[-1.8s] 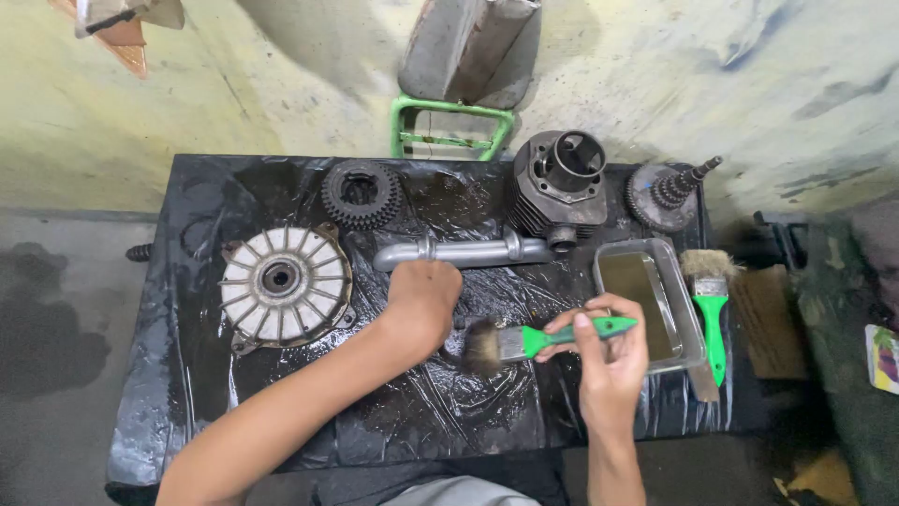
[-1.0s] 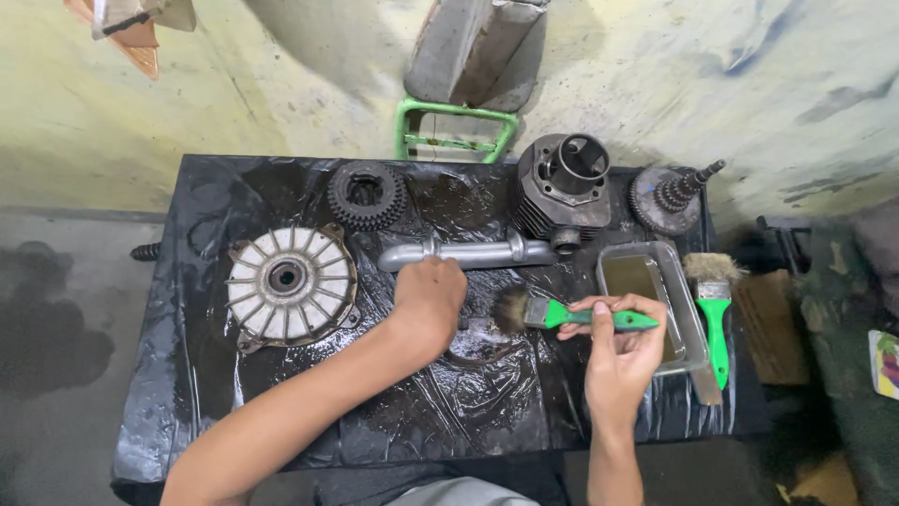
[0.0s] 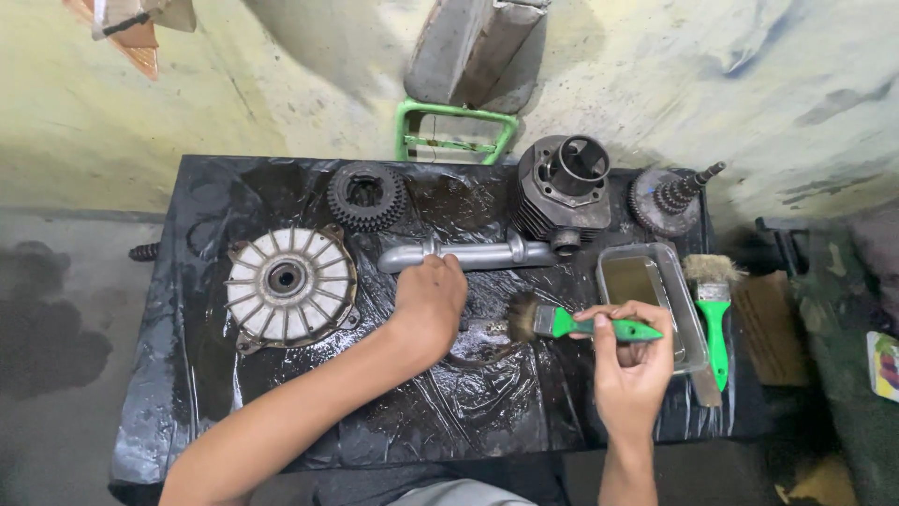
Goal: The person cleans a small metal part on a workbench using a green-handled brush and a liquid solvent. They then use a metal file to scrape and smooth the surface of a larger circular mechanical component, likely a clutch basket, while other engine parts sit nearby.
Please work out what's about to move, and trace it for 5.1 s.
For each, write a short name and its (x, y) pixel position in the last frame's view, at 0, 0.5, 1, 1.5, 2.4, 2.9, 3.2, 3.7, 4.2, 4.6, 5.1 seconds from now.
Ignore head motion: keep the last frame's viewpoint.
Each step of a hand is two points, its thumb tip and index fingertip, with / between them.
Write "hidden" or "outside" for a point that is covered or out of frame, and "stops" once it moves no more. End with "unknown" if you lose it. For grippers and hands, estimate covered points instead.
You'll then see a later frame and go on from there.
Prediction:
green-handled paintbrush: (579, 325) (537, 345) (522, 349) (542, 350) (523, 368) (532, 360) (591, 341) (570, 340) (561, 337) (543, 346) (543, 340)
left hand: (429, 303)/(439, 266) (428, 311)/(441, 258) (436, 302)/(442, 278) (430, 310)/(433, 279) (437, 306)/(438, 262) (434, 306)/(438, 263) (434, 308)/(437, 266) (434, 308)/(437, 260) (440, 310)/(437, 271) (452, 349)/(426, 287) (447, 327)/(433, 288)
right hand: (602, 320)/(619, 318) (559, 337)/(569, 324) (541, 343)/(550, 329) (566, 337)/(579, 327) (541, 345)/(551, 336) (553, 335)/(565, 329) (629, 323)/(644, 323) (598, 323)/(618, 316) (581, 322)/(598, 310) (568, 333)/(585, 319) (560, 328)/(578, 315)

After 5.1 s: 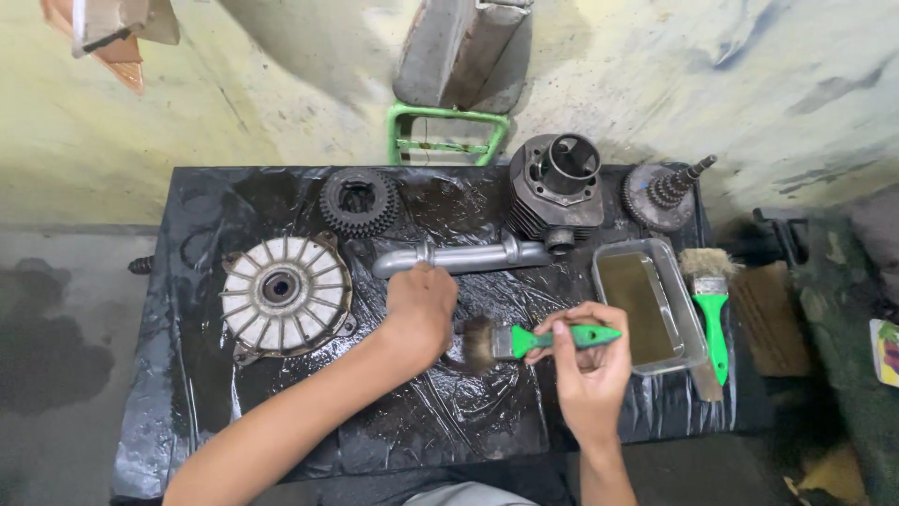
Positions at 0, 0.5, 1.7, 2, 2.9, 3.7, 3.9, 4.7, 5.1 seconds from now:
green-handled paintbrush: (538, 340) (552, 347) (531, 350) (525, 341) (529, 319) (533, 350) (575, 345) (546, 343) (540, 339)
left hand: (443, 330)/(429, 291) (484, 355)/(439, 292) (434, 331)/(431, 322) (433, 318)/(432, 325) (433, 316)/(440, 326) (432, 324)/(436, 329) (429, 326)/(433, 336) (426, 335)/(426, 342) (432, 329)/(441, 324)
right hand: (555, 328)/(572, 315) (574, 333)/(589, 326) (552, 330)/(565, 318) (546, 325)/(557, 312) (547, 317)/(559, 305) (558, 334)/(571, 322) (601, 325)/(618, 320) (571, 327)/(586, 313) (562, 330)/(574, 315)

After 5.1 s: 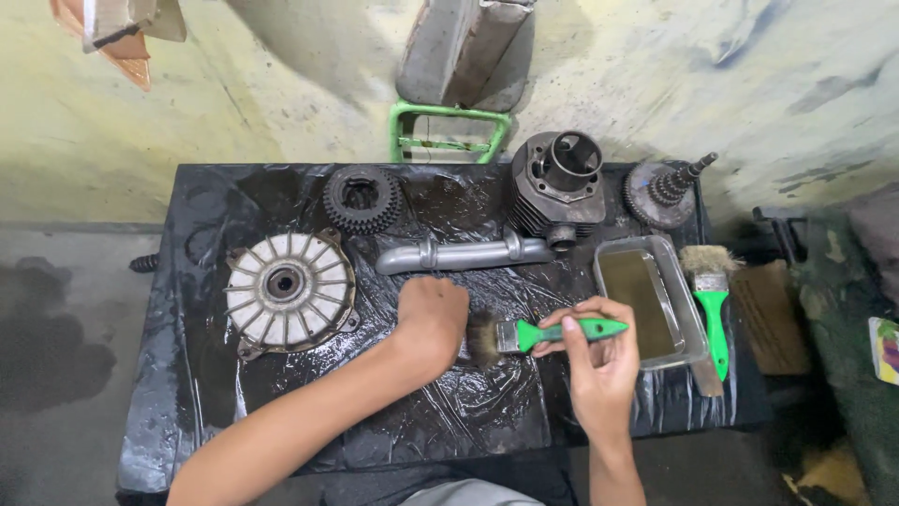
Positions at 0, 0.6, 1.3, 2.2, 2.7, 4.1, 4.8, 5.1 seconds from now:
green-handled paintbrush: (544, 333) (586, 327) (532, 343) (565, 338) (582, 343) (583, 332) (552, 341) (552, 342)
left hand: (436, 325)/(445, 321) (431, 327)/(436, 338) (439, 329)/(439, 327) (429, 332)/(428, 340) (437, 333)/(438, 331) (435, 324)/(441, 331) (434, 333)/(442, 324) (436, 328)/(446, 318)
right hand: (566, 324)/(577, 309) (615, 308)/(634, 304) (554, 331)/(559, 316) (596, 320)/(611, 310) (617, 326)/(634, 320) (613, 316)/(626, 309) (575, 325)/(587, 313) (580, 324)/(593, 313)

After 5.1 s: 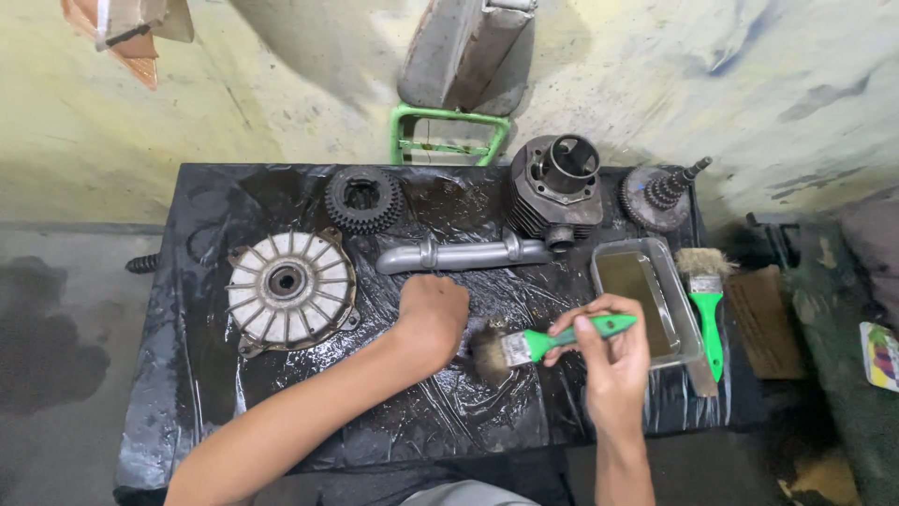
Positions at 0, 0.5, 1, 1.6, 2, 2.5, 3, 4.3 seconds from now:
green-handled paintbrush: (552, 340) (534, 339) (535, 340) (595, 319) (579, 325) (569, 317) (579, 318) (549, 330)
left hand: (437, 328)/(446, 318) (441, 317)/(447, 316) (442, 327)/(446, 319) (433, 335)/(440, 329) (439, 335)/(440, 330) (429, 341)/(433, 335) (434, 331)/(442, 323) (435, 337)/(434, 333)
right hand: (579, 322)/(592, 311) (558, 322)/(568, 311) (559, 324)/(569, 305) (623, 302)/(641, 290) (606, 304)/(622, 292) (595, 294)/(614, 289) (609, 294)/(627, 292) (576, 308)/(588, 300)

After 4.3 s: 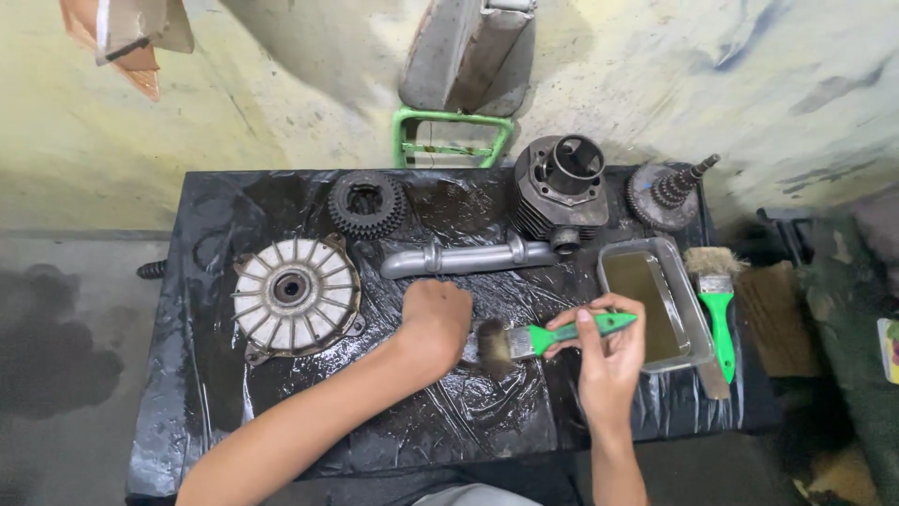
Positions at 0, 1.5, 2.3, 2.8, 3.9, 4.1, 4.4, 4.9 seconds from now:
green-handled paintbrush: (555, 335) (620, 379) (616, 413) (610, 416) (574, 378) (563, 374) (548, 374) (541, 367)
small dark rounded metal part: (476, 343) (486, 344) (492, 384) (471, 399) (475, 358) (483, 362) (478, 354) (484, 349)
left hand: (440, 342)/(438, 338) (484, 306)/(454, 290) (470, 393)/(476, 358) (459, 410)/(427, 379) (457, 342)/(454, 338) (452, 348)/(455, 346) stops
right hand: (581, 313)/(594, 304) (655, 358)/(666, 350) (657, 393)/(662, 378) (645, 397)/(653, 385) (611, 365)/(621, 354) (583, 362)/(594, 349) (565, 368)/(573, 355) (559, 369)/(566, 350)

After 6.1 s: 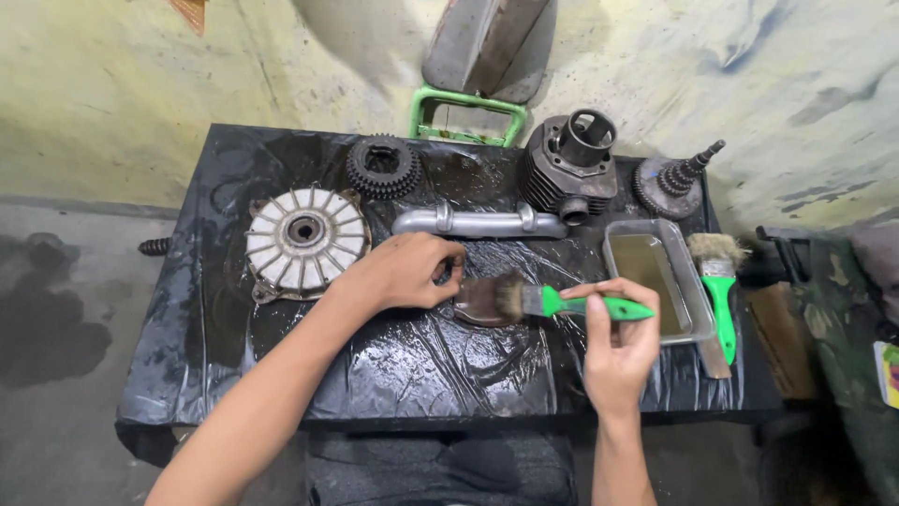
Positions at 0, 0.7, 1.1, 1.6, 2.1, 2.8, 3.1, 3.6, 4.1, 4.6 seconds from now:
green-handled paintbrush: (567, 302) (536, 334) (568, 320) (566, 330) (534, 344) (565, 329) (557, 336) (563, 334) (531, 339) (554, 329)
left hand: (450, 282)/(449, 282) (467, 294)/(459, 286) (467, 296)/(457, 289) (454, 292)/(449, 295) stops
right hand: (594, 299)/(605, 291) (558, 330)/(563, 316) (595, 323)/(605, 317) (587, 333)/(595, 326) (555, 351)/(555, 340) (579, 342)/(587, 329) (573, 351)/(575, 340) (580, 347)/(583, 336) (550, 346)/(555, 332) (579, 328)/(589, 320)

